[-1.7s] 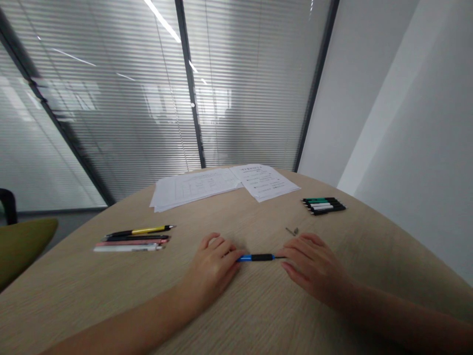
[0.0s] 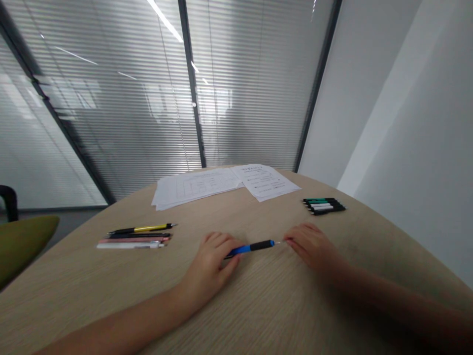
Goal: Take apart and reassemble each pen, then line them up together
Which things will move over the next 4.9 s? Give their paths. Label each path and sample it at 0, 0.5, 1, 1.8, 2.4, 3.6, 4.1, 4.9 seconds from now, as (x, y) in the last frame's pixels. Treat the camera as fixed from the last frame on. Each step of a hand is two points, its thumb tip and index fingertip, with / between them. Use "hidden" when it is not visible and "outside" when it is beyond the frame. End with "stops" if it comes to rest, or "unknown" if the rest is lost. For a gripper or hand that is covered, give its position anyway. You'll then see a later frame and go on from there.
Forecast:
blue pen with black grip: (248, 248) (250, 252) (249, 251) (252, 257) (252, 256) (255, 260) (250, 252) (251, 252)
small pen spring: (282, 242) (284, 247) (282, 246) (285, 250) (284, 250) (287, 255) (282, 242) hidden
left hand: (238, 253)/(245, 250) (238, 256)/(245, 254) (238, 256)/(245, 255) (243, 262)/(249, 259) (242, 261)/(248, 259) (244, 265)/(252, 262) (241, 259)/(247, 258) (241, 259)/(246, 258)
right hand: (289, 240)/(285, 244) (292, 246)/(287, 250) (292, 246)/(288, 251) (290, 250)/(283, 244) (291, 250)/(283, 245) (288, 256)/(280, 254) (293, 244)/(289, 244) (296, 235)/(288, 230)

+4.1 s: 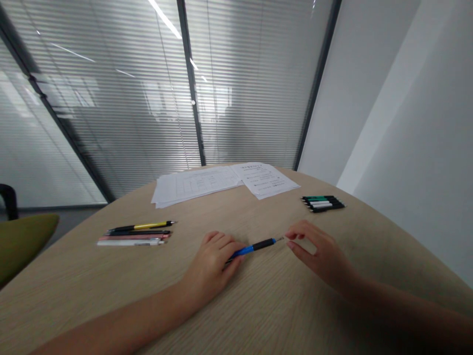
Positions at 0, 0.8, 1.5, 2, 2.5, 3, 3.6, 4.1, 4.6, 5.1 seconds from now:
blue pen with black grip: (250, 248) (250, 248) (251, 250) (251, 251) (253, 255) stops
silver pen tip cone: (295, 227) (295, 227) (289, 237) (284, 245) (284, 250) (283, 256) (283, 249) (284, 254) stops
right hand: (292, 241)/(288, 241) (295, 232)/(287, 227) (287, 242)/(287, 238) (284, 252)/(283, 248) (282, 256)/(280, 253) (282, 254)/(287, 267) (283, 257)/(277, 249) (285, 253)/(282, 257) (284, 258)/(281, 256) (286, 261)/(278, 251)

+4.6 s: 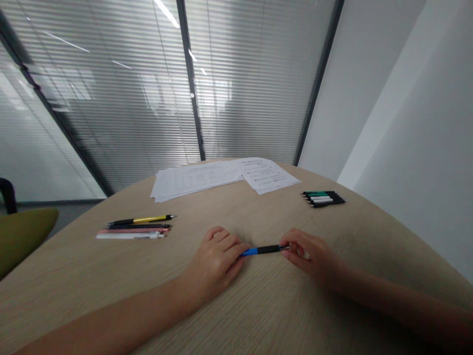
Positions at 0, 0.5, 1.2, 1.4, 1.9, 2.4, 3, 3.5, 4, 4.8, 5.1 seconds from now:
blue pen with black grip: (255, 250) (256, 251) (256, 254) (256, 252) (257, 253) (256, 252) (256, 250) (257, 252) (260, 253) (265, 261) (270, 217)
silver pen tip cone: (285, 248) (284, 248) (283, 252) (285, 249) (285, 250) (286, 249) (285, 246) (285, 249) (289, 256) (297, 273) (289, 248)
left hand: (244, 256)/(251, 252) (245, 256)/(251, 252) (244, 258)/(252, 253) (244, 257)/(252, 253) (245, 258)/(253, 253) (244, 258)/(252, 253) (243, 256)/(252, 252) (245, 257)/(251, 253) (244, 254)/(252, 249) (249, 252)/(256, 243) (238, 237)/(236, 202)
right hand: (284, 252)/(281, 250) (286, 255)/(278, 245) (285, 252)/(284, 256) (286, 256)/(278, 244) (286, 251)/(283, 253) (286, 255)/(280, 250) (284, 253)/(278, 247) (286, 251)/(285, 256) (285, 256)/(299, 271) (258, 261)/(264, 267) (267, 212)/(261, 213)

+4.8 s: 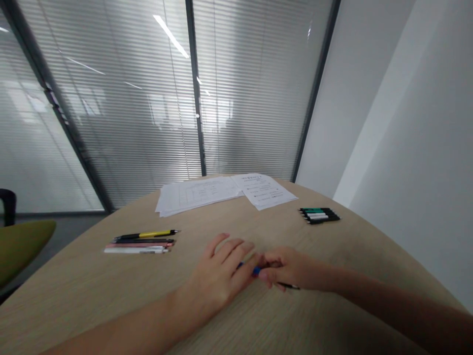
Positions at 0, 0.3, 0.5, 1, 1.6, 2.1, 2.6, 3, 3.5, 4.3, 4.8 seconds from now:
blue pen with black grip: (266, 276) (271, 233) (278, 230) (307, 218) (306, 223) (306, 222) (305, 226) (306, 226) (316, 205) (327, 225) (328, 226)
silver pen tip cone: (296, 288) (288, 263) (285, 262) (299, 250) (300, 255) (301, 255) (300, 256) (302, 257) (339, 224) hidden hidden
left hand: (251, 267)/(258, 258) (241, 253)/(239, 218) (240, 264)/(235, 232) (236, 263)/(233, 235) (237, 263)/(233, 238) (237, 262)/(233, 239) unknown
right hand: (259, 276)/(265, 283) (267, 229)/(262, 229) (275, 224)/(268, 211) (305, 184)/(309, 211) (306, 183)/(313, 212) (306, 184)/(312, 212) (303, 188)/(312, 213) (301, 190)/(310, 215) (305, 204)/(301, 197) (330, 226)/(324, 227) (331, 227)/(327, 231)

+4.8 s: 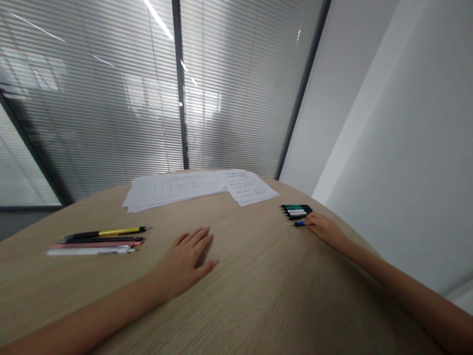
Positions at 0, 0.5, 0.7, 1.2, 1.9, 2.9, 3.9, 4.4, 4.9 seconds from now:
yellow pen with black grip: (109, 233) (109, 233) (109, 233) (109, 233) (109, 233) (109, 233) hidden (130, 231) (132, 228)
right hand: (308, 224)/(304, 228) (315, 221)/(310, 221) (315, 221)/(308, 221) (314, 219)/(309, 220) (314, 218)/(310, 219) (273, 222)/(266, 208) (253, 255)/(246, 236) stops

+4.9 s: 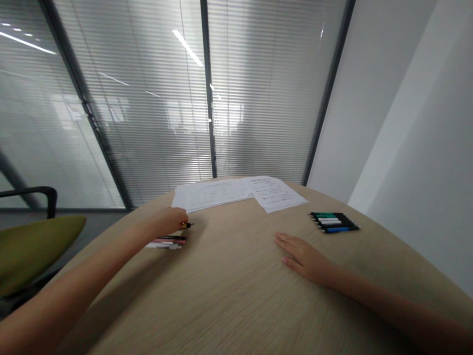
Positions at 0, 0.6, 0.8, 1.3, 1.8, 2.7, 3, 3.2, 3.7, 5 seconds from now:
yellow pen with black grip: (180, 226) (216, 204) (236, 217) (257, 243) (263, 243) stops
left hand: (184, 225)/(182, 231) (211, 201)/(208, 197) (227, 215)/(224, 212) (246, 247)/(238, 245) (245, 248)/(244, 249) (245, 245)/(241, 252) stops
right hand: (283, 260)/(274, 242) (284, 259)/(274, 242) (284, 259)/(275, 241) (287, 250)/(285, 254) (291, 240)/(296, 256) (292, 241)/(292, 255) (291, 243)/(292, 252) (291, 240)/(288, 243) (291, 244)/(297, 260) (292, 243)/(294, 258)

